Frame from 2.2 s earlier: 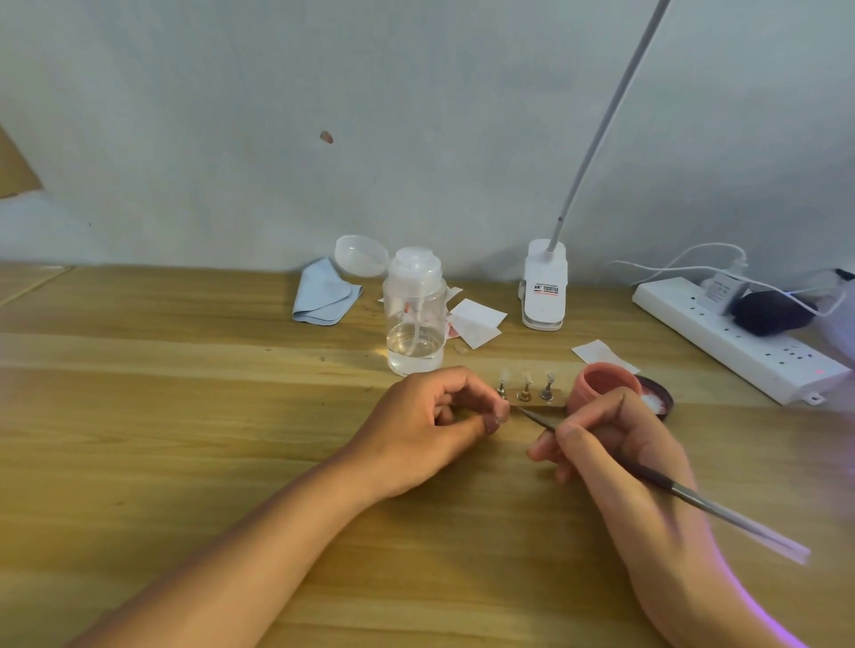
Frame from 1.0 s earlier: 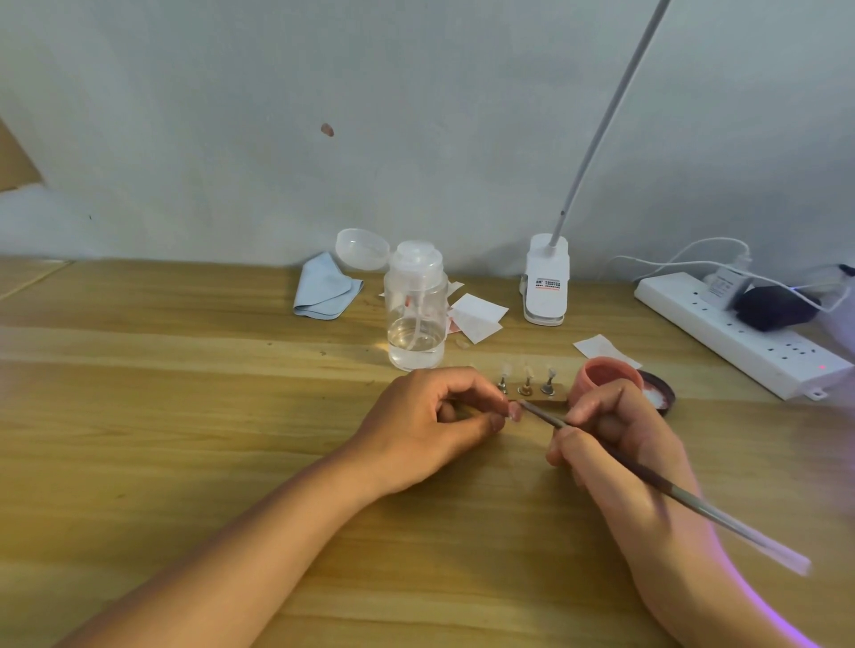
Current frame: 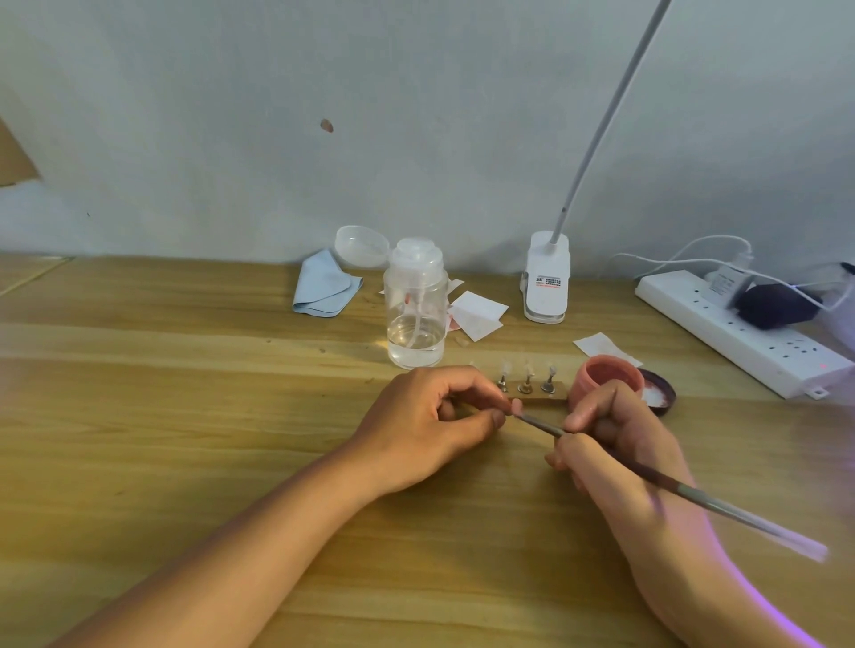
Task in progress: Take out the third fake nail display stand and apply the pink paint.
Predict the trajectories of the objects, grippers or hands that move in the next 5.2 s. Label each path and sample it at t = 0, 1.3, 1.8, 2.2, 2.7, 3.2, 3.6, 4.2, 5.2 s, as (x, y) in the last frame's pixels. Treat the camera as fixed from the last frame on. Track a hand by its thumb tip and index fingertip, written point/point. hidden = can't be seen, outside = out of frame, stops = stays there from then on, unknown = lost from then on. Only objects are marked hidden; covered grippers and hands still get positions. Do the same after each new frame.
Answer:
nail brush with clear handle end: (668, 484) (745, 404) (662, 471) (655, 474) (665, 476) (745, 406) (704, 398) (697, 430) (688, 435)
metal stand with pink fake nail: (512, 408) (512, 403) (506, 409) (505, 409) (506, 408) (495, 413) (506, 412) stops
right hand: (561, 448)/(568, 432) (668, 368)/(696, 384) (553, 422)/(572, 434) (556, 434)/(567, 438) (573, 440)/(579, 439) (689, 372)/(663, 359) (641, 377)/(651, 382) (587, 413)/(605, 421) (574, 418)/(593, 421)

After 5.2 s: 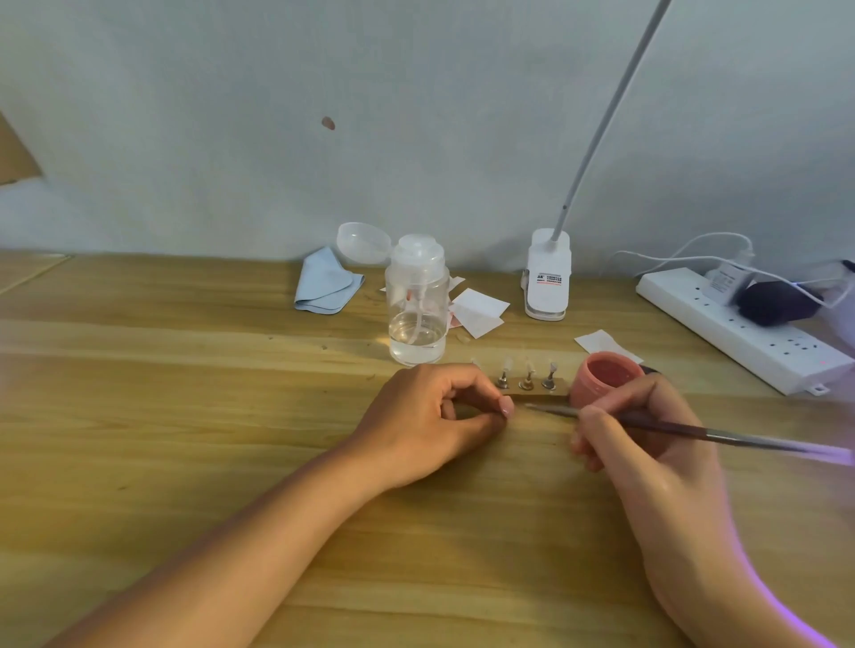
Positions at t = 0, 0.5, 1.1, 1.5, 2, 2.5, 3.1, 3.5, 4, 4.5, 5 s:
nail brush with clear handle end: (688, 430) (747, 393) (708, 428) (666, 458) (657, 460) (673, 466) (664, 468) (660, 470) (749, 380) (698, 375) (670, 477)
metal stand with pink fake nail: (505, 408) (501, 398) (501, 403) (501, 399) (502, 399) (505, 399) (502, 399) (501, 396) (501, 390) (505, 390) (498, 391)
left hand: (502, 420)/(507, 418) (499, 408)/(509, 407) (503, 405)/(510, 405) (496, 406)/(507, 402) (503, 405)/(510, 398) (499, 406)/(514, 404) (497, 405)/(509, 402) (493, 408)/(510, 401) (494, 403)/(506, 398) (499, 404)/(512, 396) (507, 398)/(505, 392)
right hand: (575, 414)/(594, 417) (685, 366)/(678, 377) (637, 363)/(641, 352) (530, 425)/(572, 413) (571, 433)/(573, 421) (550, 421)/(574, 417) (562, 427)/(571, 424) (562, 436)/(566, 428) (662, 347)/(654, 341) (635, 374)/(644, 374) (560, 417)/(584, 422)

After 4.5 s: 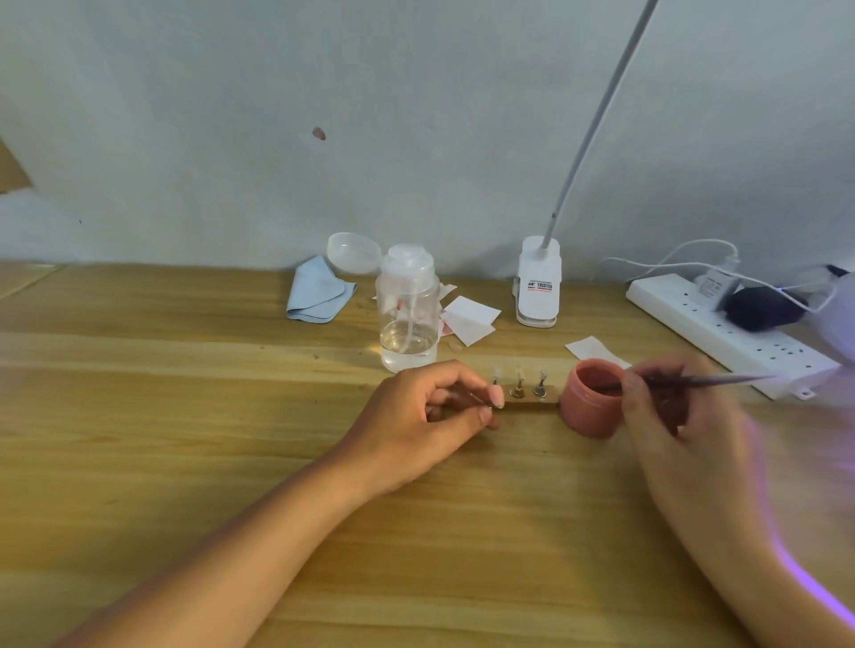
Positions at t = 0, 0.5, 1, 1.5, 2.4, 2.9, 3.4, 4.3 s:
nail brush with clear handle end: (684, 382) (657, 484) (661, 477) (648, 474) (642, 477) (635, 473) (627, 473) (664, 486)
right hand: (624, 381)/(632, 382) (549, 425)/(572, 430) (562, 426)/(572, 425) (555, 426)/(562, 430) (553, 434)/(559, 440) (548, 425)/(556, 434) (545, 421)/(549, 429) (552, 432)/(573, 430)

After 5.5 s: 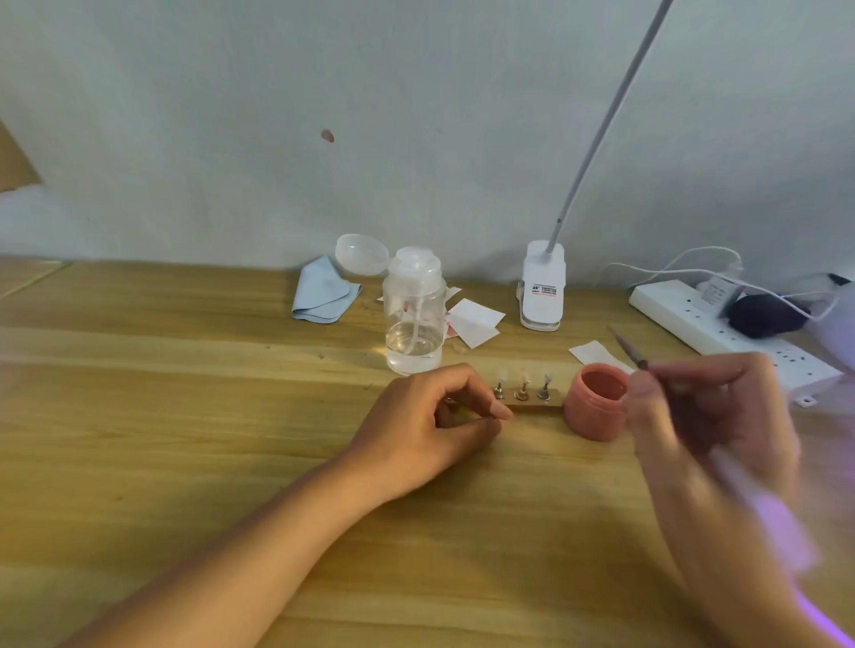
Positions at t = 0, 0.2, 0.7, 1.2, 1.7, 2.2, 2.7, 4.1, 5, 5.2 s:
nail brush with clear handle end: (701, 441) (675, 487) (654, 481) (658, 482) (699, 455) (691, 404) (672, 448) (658, 450) (695, 449) (696, 450)
metal stand with pink fake nail: (500, 410) (496, 412) (494, 410) (495, 412) (497, 410) (505, 415) (504, 421) (500, 418) (453, 381) (452, 382)
left hand: (499, 424)/(499, 419) (499, 424)/(499, 414) (499, 424)/(502, 412) (498, 423)/(501, 413) (501, 424)/(500, 418) (497, 426)/(508, 424) (506, 430)/(507, 433) (506, 429)/(506, 426) (456, 389)/(461, 385) (460, 391)/(460, 387)
right hand: (646, 378)/(663, 380) (571, 423)/(598, 435) (566, 437)/(582, 453) (572, 443)/(585, 455) (620, 382)/(635, 387) (626, 388)/(632, 393) (574, 417)/(577, 426) (575, 414)/(584, 434) (612, 407)/(616, 428) (607, 408)/(609, 429)

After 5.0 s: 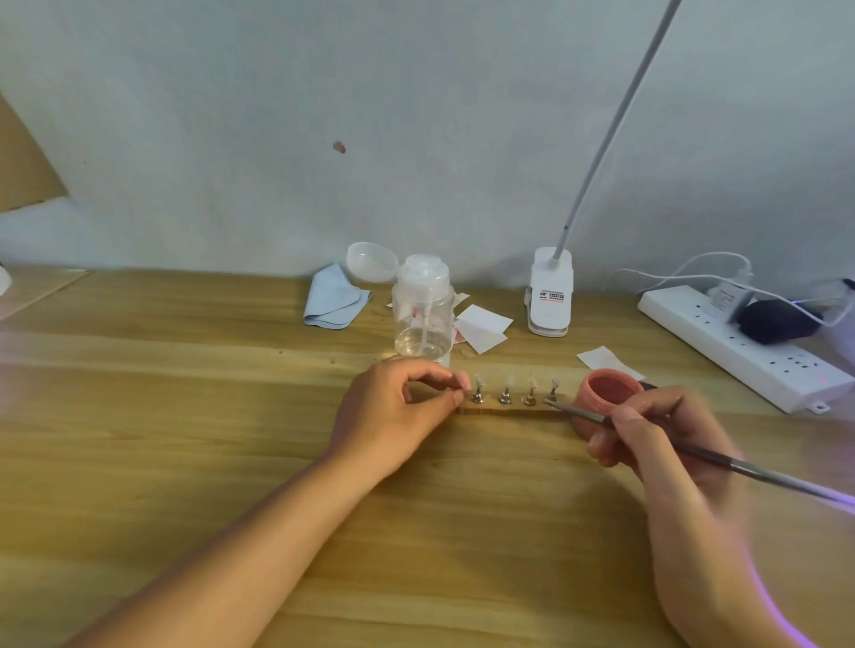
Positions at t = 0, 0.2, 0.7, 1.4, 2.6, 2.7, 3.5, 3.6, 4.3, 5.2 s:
nail brush with clear handle end: (701, 454) (702, 455) (624, 482) (569, 436) (557, 478) (560, 480) (583, 472) (590, 473) (504, 401) (563, 459)
metal stand with clear fake nail: (478, 393) (478, 393) (482, 397) (479, 397) (483, 396) (483, 396) (480, 398) (481, 397) (477, 394) (500, 443)
wooden base with row of nail stands: (512, 404) (512, 404) (508, 402) (491, 401) (506, 402) (507, 402) (499, 405) (500, 405) (483, 403) (514, 401)
left hand: (464, 393)/(469, 390) (468, 396)/(467, 392) (470, 408)/(466, 392) (468, 401)/(461, 394) (470, 412)/(465, 395) (470, 412)/(463, 397) (471, 414)/(463, 397) (471, 413)/(464, 400) (476, 405)/(460, 401) (507, 455)/(498, 427)
right hand: (618, 412)/(621, 433) (613, 413)/(615, 434) (547, 432)/(551, 403) (515, 382)/(502, 365) (503, 449)/(507, 438) (506, 452)/(510, 441) (534, 423)/(534, 398) (534, 411)/(526, 388) (494, 396)/(482, 378) (504, 442)/(531, 414)

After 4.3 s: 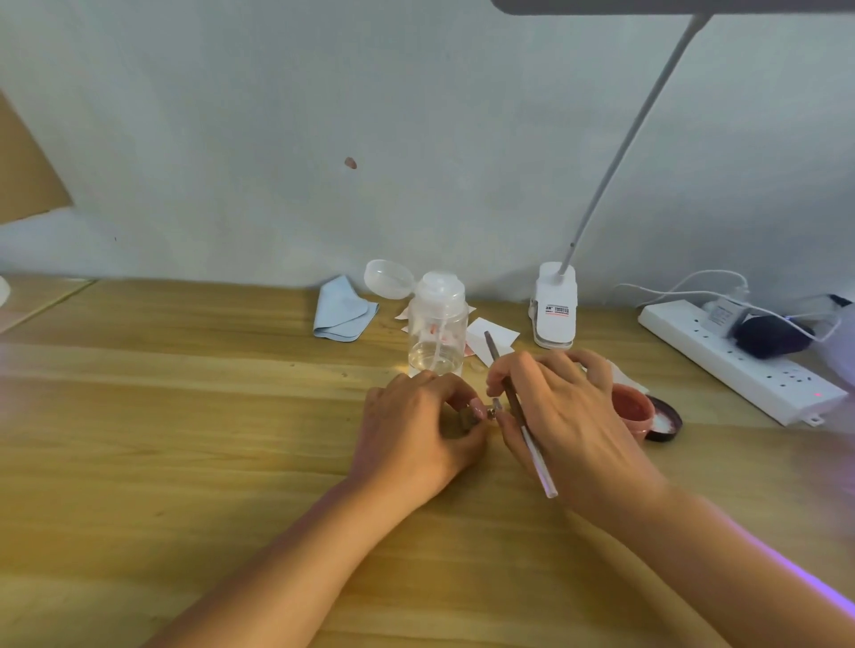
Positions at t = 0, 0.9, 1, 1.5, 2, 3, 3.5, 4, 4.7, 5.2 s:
nail brush with clear handle end: (520, 415) (582, 474) (585, 475) (753, 375) (698, 387) (676, 499) (663, 516) (672, 514) (711, 509) (723, 411)
metal stand with clear fake nail: (493, 409) (518, 457) (521, 463) (521, 445) (525, 446) (527, 456) (527, 454) (528, 455) (530, 457) (525, 461)
wooden base with row of nail stands: (500, 418) (528, 416) stops
left hand: (491, 419)/(475, 416) (526, 470)/(515, 441) (533, 474)/(531, 450) (526, 458)/(533, 453) (528, 457)/(534, 452) (527, 468)/(531, 460) stops
right hand: (510, 411)/(498, 394) (523, 457)/(550, 430) (527, 458)/(553, 433) (682, 338)/(641, 362) (646, 380)/(662, 399) (584, 448)/(590, 444) (558, 473)/(573, 474) (556, 469)/(578, 477) (605, 435)/(611, 432) (667, 406)/(674, 407)

